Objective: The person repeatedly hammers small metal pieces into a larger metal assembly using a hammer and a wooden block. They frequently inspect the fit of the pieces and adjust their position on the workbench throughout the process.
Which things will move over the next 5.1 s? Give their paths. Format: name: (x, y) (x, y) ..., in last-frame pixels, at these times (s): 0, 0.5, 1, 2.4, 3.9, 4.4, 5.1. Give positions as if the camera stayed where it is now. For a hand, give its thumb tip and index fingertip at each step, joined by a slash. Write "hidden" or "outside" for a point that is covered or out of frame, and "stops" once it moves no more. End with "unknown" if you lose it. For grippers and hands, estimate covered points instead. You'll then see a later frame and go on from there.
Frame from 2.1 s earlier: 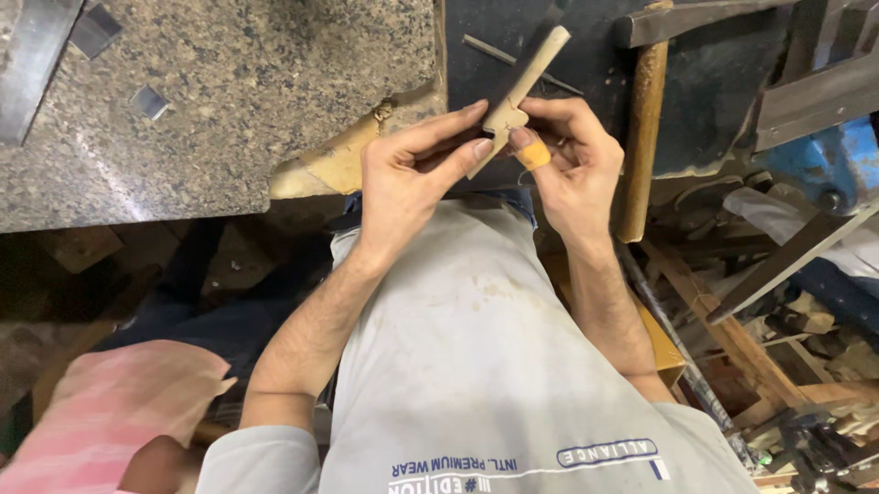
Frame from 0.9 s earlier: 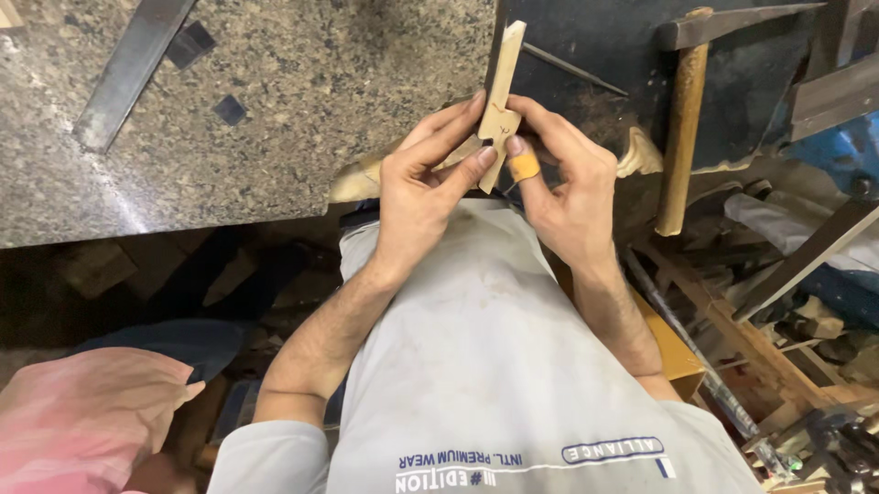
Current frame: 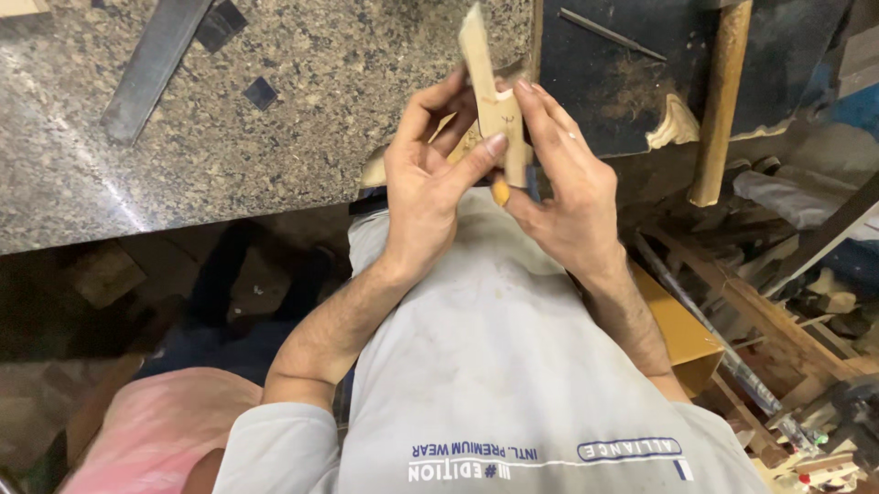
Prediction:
stepped light wooden template piece: (497, 110) (467, 125) (508, 170) (519, 166) (524, 148) (521, 151) (524, 132)
bent dark steel strip: (448, 80) (413, 116) (465, 185) hidden (504, 147) (504, 152) (556, 113)
left hand: (495, 145)/(464, 78) (460, 148)/(424, 85) (430, 169)/(430, 163) (506, 164)/(514, 137) (472, 154)/(490, 141) (475, 152)/(492, 141) (483, 134)/(495, 125)
right hand: (501, 170)/(524, 87) (489, 147)/(481, 97) (550, 186)/(531, 139) (561, 173)/(544, 129) (575, 134)/(563, 104) (569, 134)/(560, 107) (552, 132)/(558, 97)

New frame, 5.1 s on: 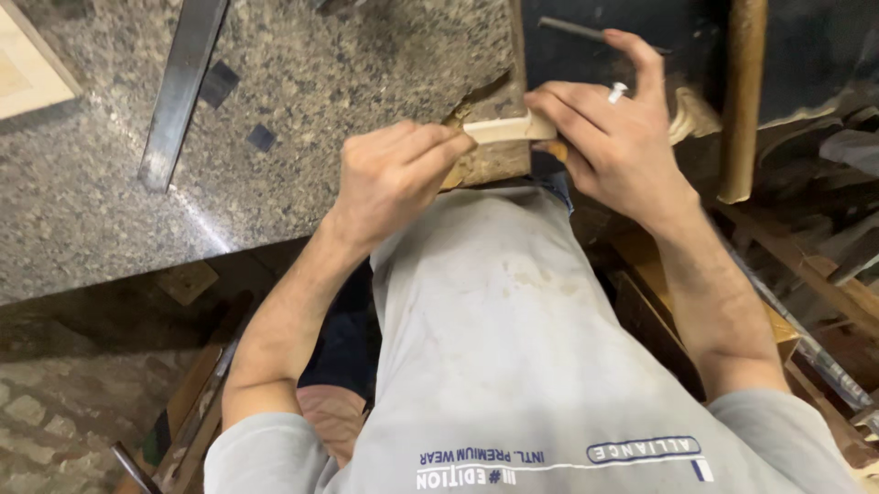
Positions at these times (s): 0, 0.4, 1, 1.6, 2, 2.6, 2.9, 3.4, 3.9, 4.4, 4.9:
stepped light wooden template piece: (522, 129) (543, 89) (559, 82) (559, 82) (559, 82) (559, 82) (559, 82) (559, 117) (521, 142) (558, 182) (571, 196)
bent dark steel strip: (522, 125) (551, 99) outside outside outside (819, 160) (525, 183) (450, 132) (457, 136) (492, 176) (502, 196)
long steel lever of blue bender: hidden outside (845, 253) (826, 247) (832, 226) outside stops
left hand: (456, 150)/(465, 141) (509, 114)/(517, 100) outside outside outside (795, 138)/(870, 89) (499, 161)/(459, 86) (476, 163)/(452, 86) (488, 187)/(469, 94) (523, 233)/(498, 137) (532, 257)/(501, 149)
right hand: (538, 135)/(535, 100) (693, 137)/(772, 76) (842, 327)/(856, 329) (838, 322)/(853, 327) (832, 305)/(839, 302) (866, 190)/outside (550, 215)/(557, 196) (585, 140)/(573, 96) (537, 213)/(535, 158) (555, 250)/(576, 206) (570, 263)/(585, 239)

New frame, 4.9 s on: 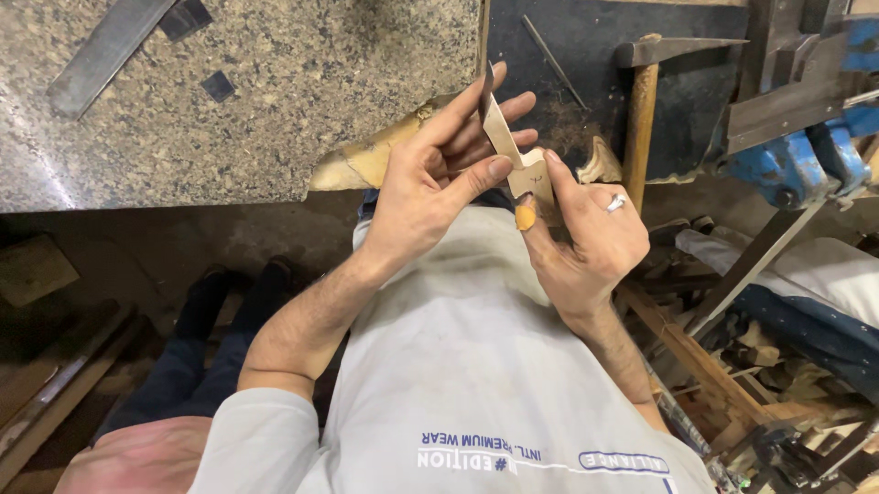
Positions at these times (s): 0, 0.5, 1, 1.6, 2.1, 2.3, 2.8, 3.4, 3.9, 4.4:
stepped light wooden template piece: (519, 165) (532, 76) (536, 31) stops
bent dark steel strip: (486, 107) (438, 81) outside hidden hidden hidden hidden hidden hidden outside
wooden-handled hammer: (640, 126) (640, 126) (684, 97) outside hidden hidden hidden hidden outside (672, 50)
left hand: (504, 166)/(491, 67) (457, 82)/(458, 49) outside unknown
right hand: (527, 194)/(551, 151) (526, 109)/(552, 74) (673, 100)/(705, 79) outside unknown

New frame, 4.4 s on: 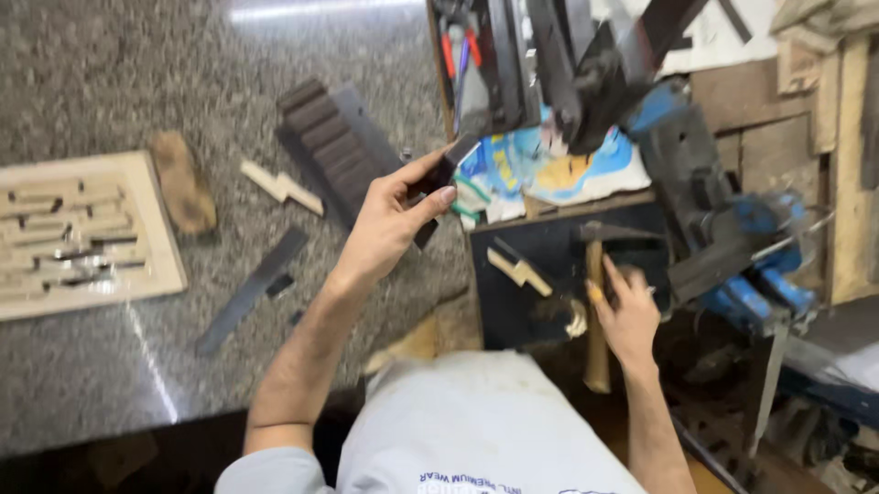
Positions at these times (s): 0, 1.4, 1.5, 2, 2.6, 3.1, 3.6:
stepped light wooden template piece: (519, 272) (479, 283) (481, 278) (443, 288) (440, 298) (504, 245) (501, 246)
bent dark steel strip: (442, 185) (408, 259) (416, 264) (415, 262) (415, 265) (418, 270) (425, 254)
wooden-handled hammer: (595, 295) (571, 265) stops
left hand: (451, 188)/(450, 146) (413, 274)/(413, 249) (416, 276)/(416, 249) (422, 291)/(415, 258) (423, 294)/(417, 261) (413, 261)/(422, 249) (422, 247)/(425, 244)
right hand: (588, 288)/(605, 256) (477, 265)/(484, 247) (474, 263)/(476, 240) (435, 319)/(434, 282) (446, 325)/(435, 286) (502, 266)/(514, 240) (459, 276)/(454, 255)

